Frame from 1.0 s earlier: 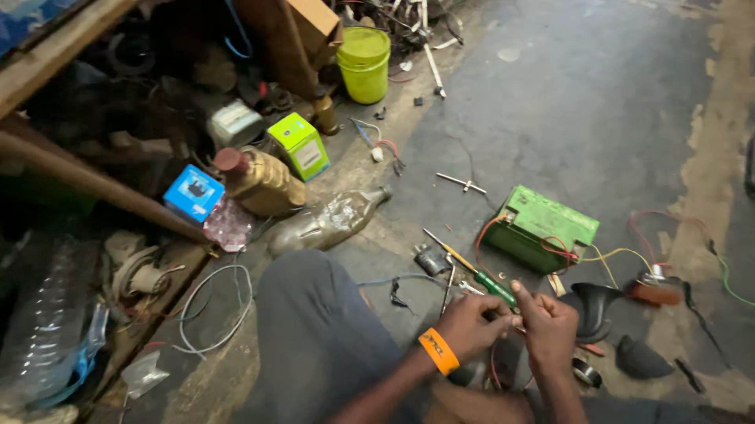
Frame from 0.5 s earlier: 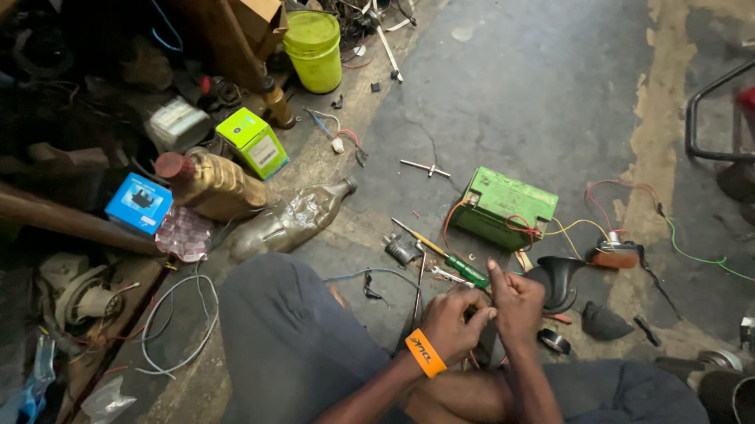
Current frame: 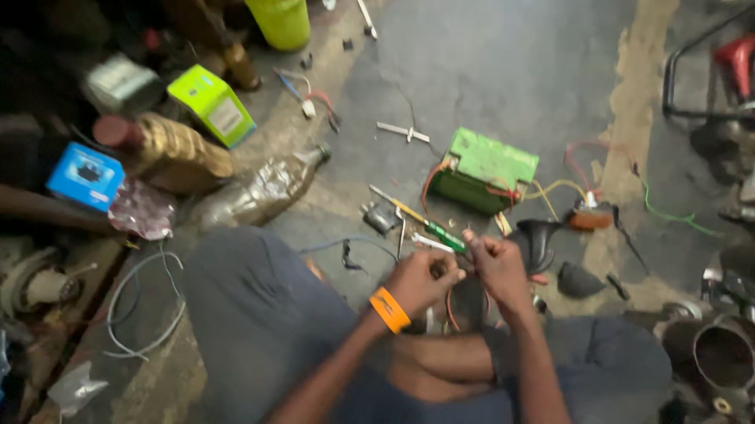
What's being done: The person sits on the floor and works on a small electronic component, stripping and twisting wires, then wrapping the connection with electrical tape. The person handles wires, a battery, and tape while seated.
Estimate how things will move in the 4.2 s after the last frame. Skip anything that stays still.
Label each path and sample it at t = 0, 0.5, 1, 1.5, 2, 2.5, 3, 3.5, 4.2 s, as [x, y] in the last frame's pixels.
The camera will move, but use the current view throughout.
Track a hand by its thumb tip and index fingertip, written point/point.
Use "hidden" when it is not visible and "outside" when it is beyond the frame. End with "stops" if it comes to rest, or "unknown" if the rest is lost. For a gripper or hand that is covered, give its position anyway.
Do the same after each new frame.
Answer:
red and black wires of a small black component: [462, 273] [462, 278] [466, 273] [469, 276] [474, 279] [462, 276] [472, 290] [456, 282] [447, 297]
thin blue wire: [352, 240] [352, 240] [352, 240] [352, 240] [356, 227] [346, 240] [357, 236] [354, 220] hidden
left hand: [461, 271]/[453, 269] [445, 266]/[448, 260] [456, 281]/[459, 276] [460, 280]/[461, 270] [469, 303]/[465, 281] [450, 277]/[449, 281] [464, 298]/[457, 287] [449, 299]/[449, 277] [425, 255]/[420, 247]
right hand: [472, 234]/[478, 258] [496, 284]/[494, 289] [502, 262]/[484, 265] [492, 273]/[486, 272] [480, 285]/[481, 282] [479, 291]/[479, 291] [484, 284]/[486, 283] [463, 287]/[465, 279] [470, 289]/[474, 285]

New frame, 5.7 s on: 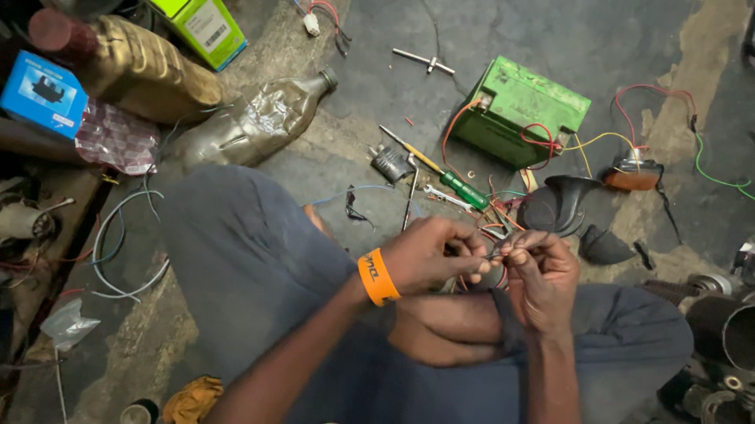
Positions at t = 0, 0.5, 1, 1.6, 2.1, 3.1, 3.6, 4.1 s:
red and black wires of a small black component: [493, 257] [489, 256] [473, 253] [476, 241] [479, 242] [452, 240] [465, 237] [484, 237]
orange-red battery lead wire: [445, 155] [445, 155] [445, 155] [445, 155] [445, 155] [438, 155] [438, 159] [432, 141]
left hand: [483, 270]/[479, 268] [476, 256]/[478, 264] [475, 240]/[471, 241] [473, 244]/[471, 261] [476, 232]/[474, 223] [457, 223]/[470, 218] [457, 216]/[470, 220] [471, 243]/[482, 240]
right hand: [513, 251]/[517, 245] [495, 261]/[491, 251] [493, 242]/[488, 251] [485, 240]/[482, 244] [504, 239]/[499, 248] [500, 258]/[521, 229] [505, 229]/[498, 222] [524, 220]/[502, 225]

